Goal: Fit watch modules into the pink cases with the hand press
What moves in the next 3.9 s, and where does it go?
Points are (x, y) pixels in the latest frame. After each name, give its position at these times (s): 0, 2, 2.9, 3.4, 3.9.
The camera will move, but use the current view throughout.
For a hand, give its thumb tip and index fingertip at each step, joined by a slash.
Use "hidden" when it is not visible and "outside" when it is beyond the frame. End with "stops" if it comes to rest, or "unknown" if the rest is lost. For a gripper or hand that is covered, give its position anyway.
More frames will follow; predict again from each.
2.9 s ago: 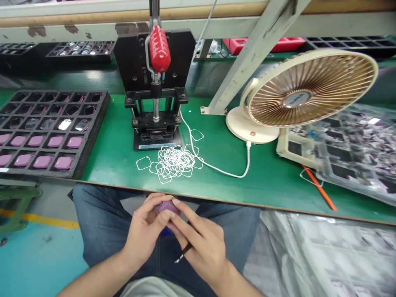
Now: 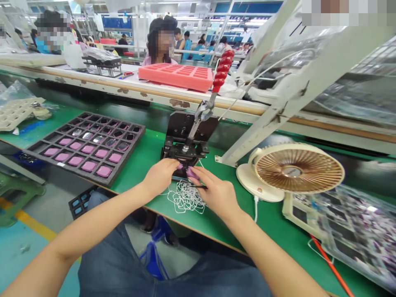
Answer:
pink watch case: (191, 172) (45, 148) stops
black tweezers: (198, 186) (236, 45) hidden hidden hidden
red-handled press lever: (222, 71) (220, 73) (204, 129) stops
left hand: (174, 168)/(181, 166) (174, 171)/(180, 166) (74, 127)/(70, 124) (79, 121)/(74, 119) (129, 178)/(134, 175)
right hand: (194, 177)/(190, 169) (221, 32)/(225, 51) unknown

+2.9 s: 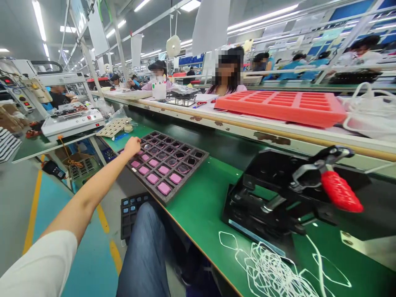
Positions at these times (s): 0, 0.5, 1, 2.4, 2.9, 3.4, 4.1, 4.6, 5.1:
watch module with yellow battery: hidden hidden (192, 216) (259, 276) (260, 263) outside outside outside (272, 296)
left hand: (147, 143)/(144, 140) (150, 139)/(147, 136) (192, 211)/(195, 209) (280, 283)/(272, 270) (277, 271)/(272, 256) outside/(257, 272) outside outside (261, 282)/(268, 276)

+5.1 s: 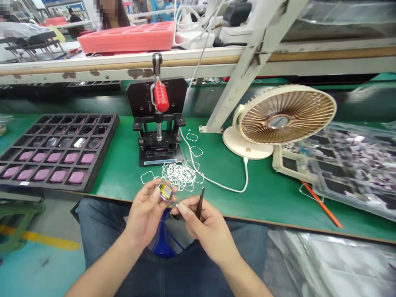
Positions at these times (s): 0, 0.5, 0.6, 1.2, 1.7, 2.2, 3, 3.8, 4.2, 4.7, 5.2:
watch module with yellow battery: (166, 191) (167, 191) (166, 190) (164, 194) (163, 198) (166, 205) hidden (224, 252) (180, 220) (174, 227) (173, 227)
pink watch back cover: hidden hidden hidden hidden hidden hidden hidden (290, 270) (186, 220) (181, 227) (176, 227)
black tweezers: (200, 206) (203, 204) (201, 205) (191, 211) (188, 209) (193, 219) outside outside (207, 256) (209, 253) (197, 265)
tiny watch component: (174, 205) (180, 194) (178, 195) (169, 205) hidden hidden hidden hidden hidden hidden hidden
left hand: (159, 189)/(162, 181) (160, 189)/(162, 182) (159, 189)/(161, 182) (162, 197)/(160, 182) (162, 203)/(160, 187) (162, 212)/(160, 196) unknown
right hand: (181, 205)/(177, 212) (183, 196)/(183, 192) (181, 198)/(179, 195) (169, 210)/(171, 211) (168, 210)/(169, 213) (169, 214)/(174, 215) outside (311, 283)/(312, 276) (194, 231)/(190, 222) (184, 239)/(184, 227) (183, 240)/(177, 228)

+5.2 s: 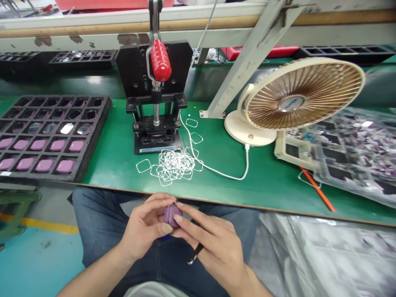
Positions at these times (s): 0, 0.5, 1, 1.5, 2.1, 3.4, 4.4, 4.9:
watch module with yellow battery: (171, 216) (169, 212) (170, 220) (177, 224) (152, 184) (142, 138) hidden hidden
pink watch back cover: (174, 215) (172, 211) (171, 219) (178, 223) (151, 183) (141, 137) hidden hidden
black tweezers: (196, 253) (185, 251) (181, 246) (200, 212) (205, 181) hidden hidden hidden
left hand: (171, 230)/(171, 202) (169, 224)/(168, 201) (168, 219)/(167, 207) (171, 221)/(180, 215) (146, 182)/(159, 180) (137, 143)/(144, 137) unknown
right hand: (181, 228)/(175, 217) (186, 225)/(171, 213) (174, 227)/(175, 231) (182, 215)/(182, 234) (181, 167)/(177, 179) (166, 137)/(153, 129) (28, 137)/(35, 129) outside

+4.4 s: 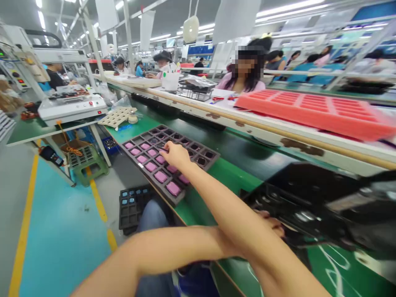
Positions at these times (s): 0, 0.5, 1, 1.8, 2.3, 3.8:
pile of white gaskets: (284, 291) (284, 291) (284, 291) (284, 291) (279, 287) (211, 220)
right hand: (161, 152)/(165, 149) (135, 141)/(139, 139) (330, 118)/(312, 129) outside outside outside

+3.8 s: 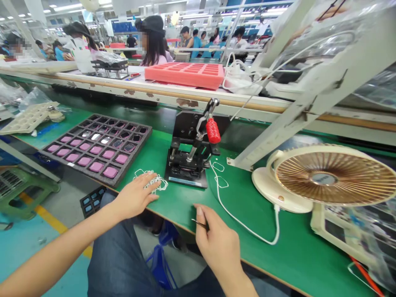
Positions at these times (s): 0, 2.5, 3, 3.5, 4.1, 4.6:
watch module with yellow battery: hidden hidden hidden (128, 170) (188, 211) (189, 211)
black tweezers: (202, 224) hidden hidden hidden (234, 239) (219, 242)
pile of white gaskets: (150, 181) (168, 133) (168, 133) (168, 133) hidden hidden
left hand: (156, 196)/(161, 184) (110, 136)/(107, 131) (98, 123)/(95, 121) (130, 163)/(131, 162) (192, 203)/(197, 201) (199, 209)/(198, 204)

